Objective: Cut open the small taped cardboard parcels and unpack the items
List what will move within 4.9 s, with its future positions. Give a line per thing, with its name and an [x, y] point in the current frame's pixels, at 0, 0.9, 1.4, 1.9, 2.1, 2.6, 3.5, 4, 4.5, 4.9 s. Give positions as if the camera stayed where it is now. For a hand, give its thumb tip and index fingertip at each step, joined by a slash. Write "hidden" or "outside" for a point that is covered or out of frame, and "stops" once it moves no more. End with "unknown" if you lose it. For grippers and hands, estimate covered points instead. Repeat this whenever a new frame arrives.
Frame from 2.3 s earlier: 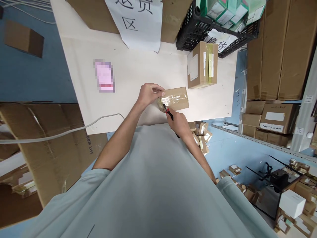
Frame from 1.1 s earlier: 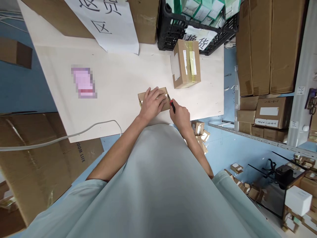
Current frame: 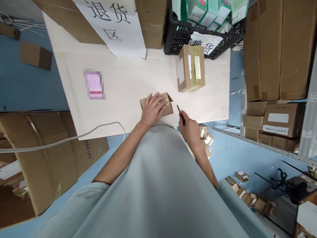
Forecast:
small taped cardboard parcel: [157, 105] [148, 106] [141, 105] [140, 106] [139, 107] [138, 107] [143, 109] [143, 104] stops
red and black utility knife: [181, 116] [185, 109] [183, 111] stops
left hand: [166, 106]/[168, 103] [140, 111]/[138, 102] [122, 111]/[115, 103] [120, 108]/[123, 105] [119, 107]/[123, 108] [123, 108]/[124, 109] [133, 122]/[122, 109] [135, 115]/[121, 105] [154, 108]/[148, 103] [148, 106]/[147, 105]
right hand: [181, 119]/[181, 112] [173, 105]/[172, 103] [163, 106]/[162, 104] [160, 111]/[161, 110] [159, 112]/[162, 110] [157, 111]/[160, 112] [158, 97]/[158, 99] [156, 90]/[163, 93] [165, 100]/[168, 98] [161, 112]/[164, 109]

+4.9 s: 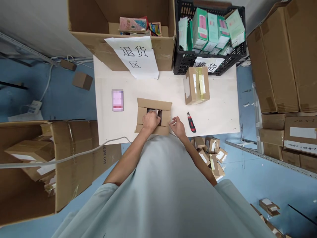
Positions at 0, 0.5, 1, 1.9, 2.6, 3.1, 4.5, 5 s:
small taped cardboard parcel: [154, 116] [155, 116] [148, 117] [148, 117] [154, 117] [146, 109] [140, 97] [140, 97]
white translucent wrapping bag: [155, 113] [153, 116] [179, 113] [194, 120] [196, 120] [196, 120] [193, 121] [193, 124]
small orange illustrated pack: hidden [148, 117] [172, 110] [191, 119] [193, 119] stops
left hand: [158, 117]/[157, 117] [144, 114]/[144, 116] [166, 112]/[164, 109] [189, 120]/[185, 120] [136, 119]/[136, 115] [130, 114]/[131, 109] [190, 127]/[193, 120] [189, 123]/[190, 115]
right hand: [168, 123]/[172, 120] [168, 118]/[170, 117] [189, 116]/[188, 106] [198, 120]/[203, 118] [166, 121]/[170, 117] [154, 115]/[161, 109] [195, 126]/[194, 127] [199, 115]/[197, 117]

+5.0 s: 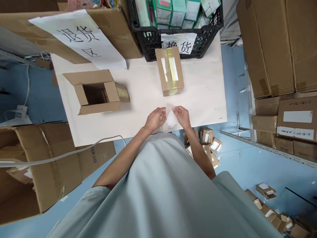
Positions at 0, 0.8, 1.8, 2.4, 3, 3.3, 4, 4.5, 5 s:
white translucent wrapping bag: [170, 118] [178, 109] [154, 119] [153, 110] [159, 110] [163, 109] [148, 108] [124, 97] [95, 101]
small orange illustrated pack: [173, 112] [173, 112] [181, 108] [186, 107] [170, 111] stops
left hand: [165, 117]/[166, 108] [159, 122]/[156, 118] [139, 113]/[138, 113] [135, 104]/[134, 104] [159, 110]/[153, 101] [155, 112]/[157, 110] [131, 110]/[129, 108] [102, 109]/[92, 84] [71, 102]/[79, 99]

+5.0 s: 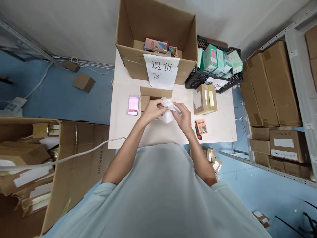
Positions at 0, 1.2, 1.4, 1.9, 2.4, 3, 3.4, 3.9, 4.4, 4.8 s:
small taped cardboard parcel: [151, 98] [155, 106] [156, 103] stops
white translucent wrapping bag: [168, 109] [153, 104] [155, 103] [152, 103] stops
small orange illustrated pack: [201, 126] [201, 126] [201, 126] [201, 125] [202, 124] [206, 122] [202, 119] [192, 113] [191, 118] [192, 118]
left hand: [166, 108]/[166, 106] [143, 107]/[141, 98] [153, 107]/[153, 98] [189, 125]/[191, 122] [194, 126]/[195, 122] [201, 123]/[195, 121] [199, 120]/[191, 121] [192, 121]/[187, 121] [184, 119]/[178, 114] [189, 120]/[181, 117]
right hand: [171, 110]/[170, 103] [153, 110]/[151, 105] [171, 110]/[170, 103] [198, 129]/[202, 124] [199, 128]/[200, 124] [210, 122]/[204, 121] [208, 119]/[200, 117] [188, 120]/[185, 116] [199, 118]/[193, 116] [199, 117]/[194, 114]

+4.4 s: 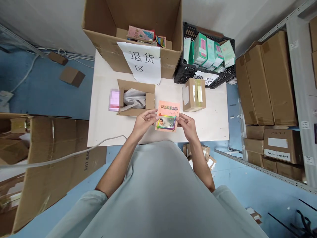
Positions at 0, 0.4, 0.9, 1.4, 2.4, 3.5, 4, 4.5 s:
small orange illustrated pack: [167, 116] [168, 116] [168, 112] [172, 117] [167, 116] [167, 123] [169, 75] [165, 45]
left hand: [161, 117]/[157, 111] [164, 118]/[160, 114] [172, 120]/[168, 119] [170, 118]/[166, 114] [166, 117]/[159, 114] [166, 121]/[162, 124] [155, 76]/[155, 70] [113, 82]/[111, 78]
right hand: [176, 117]/[172, 114] [177, 115]/[175, 111] [165, 122]/[165, 119] [180, 119]/[174, 117] [178, 118]/[177, 109] [173, 121]/[175, 125] [176, 82]/[175, 78] [157, 103]/[158, 102]

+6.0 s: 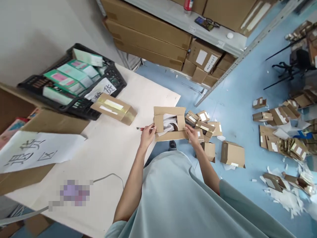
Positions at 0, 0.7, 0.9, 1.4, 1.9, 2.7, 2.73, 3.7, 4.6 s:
small taped cardboard parcel: [169, 124] [211, 125] [204, 122] hidden hidden hidden hidden hidden hidden
white translucent wrapping bag: [169, 124] [210, 124] [202, 121] hidden hidden hidden hidden hidden hidden
small taped cardboard parcel: [114, 108] [114, 108] [114, 108] [114, 108] [114, 108] [114, 108] [114, 108] [113, 134] [120, 157]
left hand: [156, 126]/[156, 124] [194, 120]/[193, 119] [184, 119]/[184, 118] [152, 125]/[152, 127] [116, 147]/[118, 145] [97, 134]/[96, 134] [98, 132]/[95, 131] [111, 147]/[96, 147] [121, 180]/[109, 178]
right hand: [185, 127]/[184, 125] [222, 129]/[219, 128] [212, 122]/[208, 122] [168, 114]/[166, 115] [128, 122]/[132, 123] [123, 116]/[131, 120] [124, 116]/[132, 120] [125, 124]/[128, 125] unknown

